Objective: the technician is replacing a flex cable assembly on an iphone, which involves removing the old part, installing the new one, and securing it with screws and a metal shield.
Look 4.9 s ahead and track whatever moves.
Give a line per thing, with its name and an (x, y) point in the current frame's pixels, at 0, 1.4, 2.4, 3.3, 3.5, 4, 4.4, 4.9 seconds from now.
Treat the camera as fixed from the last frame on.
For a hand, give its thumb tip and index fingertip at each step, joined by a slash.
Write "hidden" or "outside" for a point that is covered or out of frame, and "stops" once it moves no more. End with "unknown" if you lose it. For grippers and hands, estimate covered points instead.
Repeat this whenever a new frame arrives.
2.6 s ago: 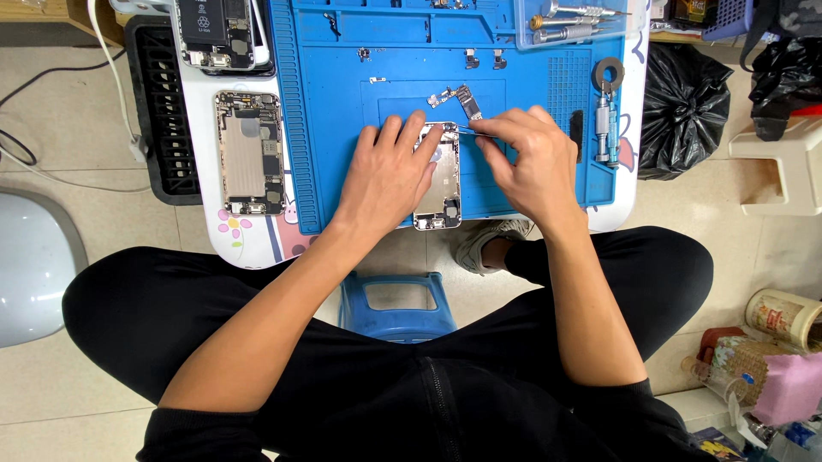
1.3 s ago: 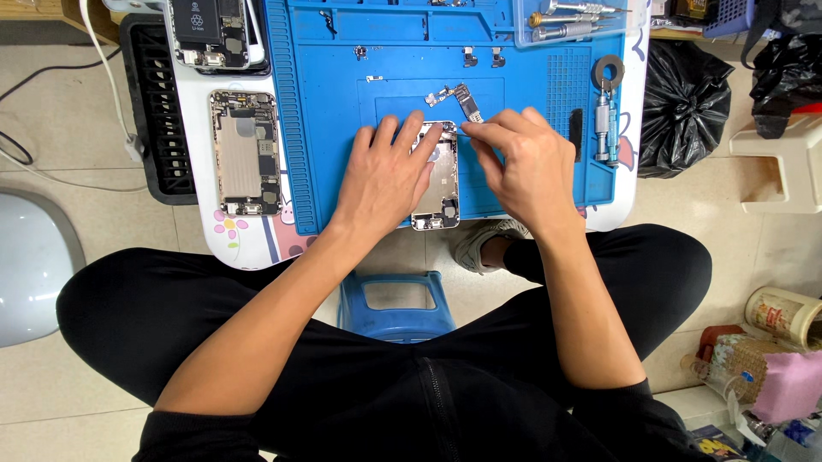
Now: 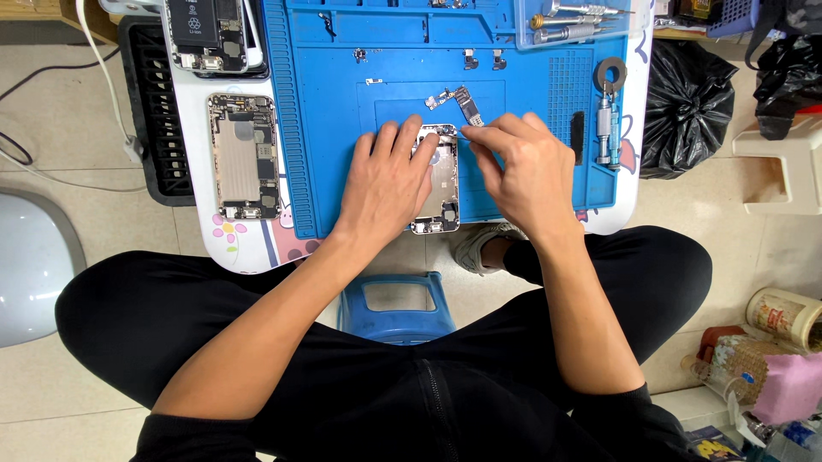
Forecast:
metal tweezers: (478, 142) (558, 127) (556, 143) stops
L-shaped iPhone logic board: (467, 105) (467, 105) (467, 105) (476, 118) (482, 117) (499, 125) (504, 127) (455, 154)
left hand: (427, 167)/(432, 139) (424, 166)/(437, 136) (429, 168)/(423, 133) (428, 174)/(424, 139) (429, 178)/(425, 142) (444, 198)/(429, 144) (451, 235)/(435, 151) (443, 241)/(434, 161)
right hand: (473, 141)/(463, 139) (558, 127)/(560, 117) (577, 87)/(572, 87) (492, 145)/(459, 99) (495, 140)/(466, 99) (505, 117)/(494, 87) (506, 116)/(495, 113) (461, 136)/(451, 121)

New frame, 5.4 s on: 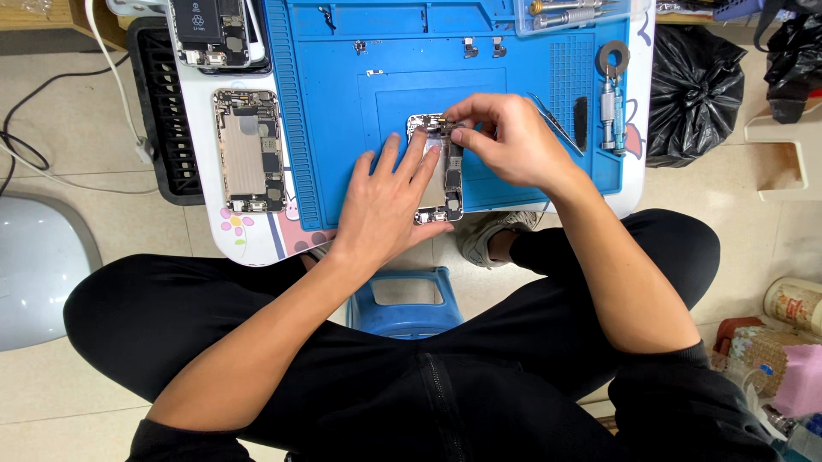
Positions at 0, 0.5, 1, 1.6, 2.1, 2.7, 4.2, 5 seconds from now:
left hand: (447, 232)/(435, 151) (450, 231)/(434, 153) (453, 225)/(434, 146) (453, 225)/(433, 148) (450, 228)/(434, 148) (459, 210)/(429, 123) (448, 211)/(435, 132) (447, 211)/(435, 131)

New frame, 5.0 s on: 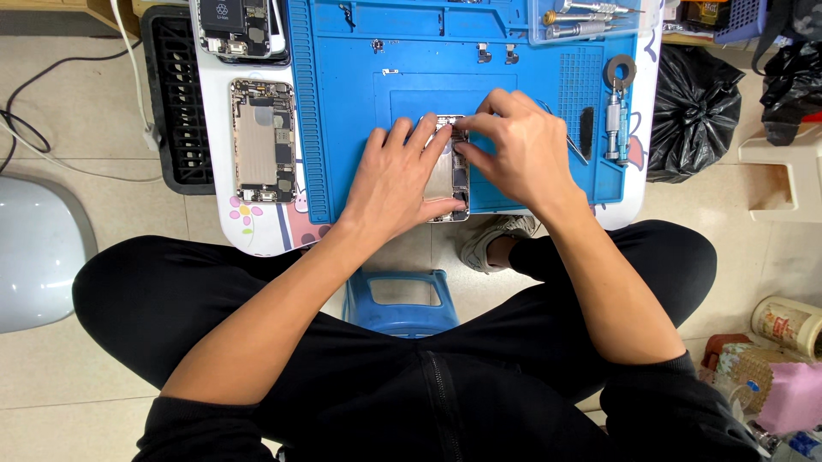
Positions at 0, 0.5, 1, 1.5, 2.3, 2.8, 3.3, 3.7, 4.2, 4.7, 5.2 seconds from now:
left hand: (454, 210)/(446, 130) (438, 194)/(424, 126) (443, 191)/(427, 131) (446, 184)/(427, 129) (441, 187)/(427, 133) (439, 189)/(425, 121) (440, 189)/(423, 120) (442, 187)/(422, 119) (440, 185)/(421, 115) (448, 185)/(436, 117) (455, 141)/(462, 126)
right hand: (460, 142)/(461, 128) (460, 149)/(461, 145) (461, 150)/(461, 147) (461, 149)/(461, 139) (442, 155)/(439, 140) (441, 156)/(441, 135) (440, 157)/(438, 136) (438, 153)/(437, 139) (437, 156)/(440, 134) (442, 163)/(490, 97) (453, 158)/(475, 158)

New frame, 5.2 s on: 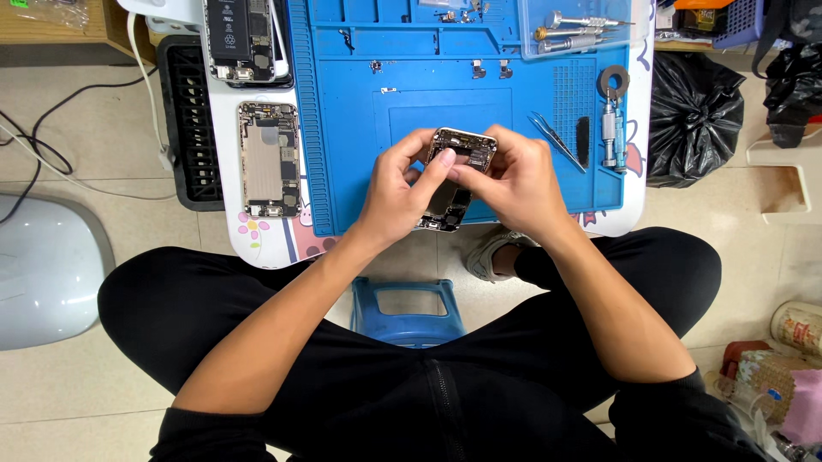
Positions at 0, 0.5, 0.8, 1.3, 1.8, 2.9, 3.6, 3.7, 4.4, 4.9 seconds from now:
L-shaped iPhone logic board: (471, 166) (456, 170) (453, 173) (456, 171) stops
left hand: (451, 154)/(457, 140) (438, 147)/(447, 153) (437, 146)/(443, 153) (439, 148)/(457, 142) (438, 144)/(454, 141) (440, 147)/(458, 146) (440, 146)/(457, 148) (439, 146)/(456, 148) (432, 144)/(457, 143) (432, 143)/(453, 152)
right hand: (451, 170)/(471, 170) (442, 170)/(460, 171) (456, 155)/(454, 175) (463, 151)/(461, 168) (460, 153)/(458, 170) (457, 153)/(467, 172) stops

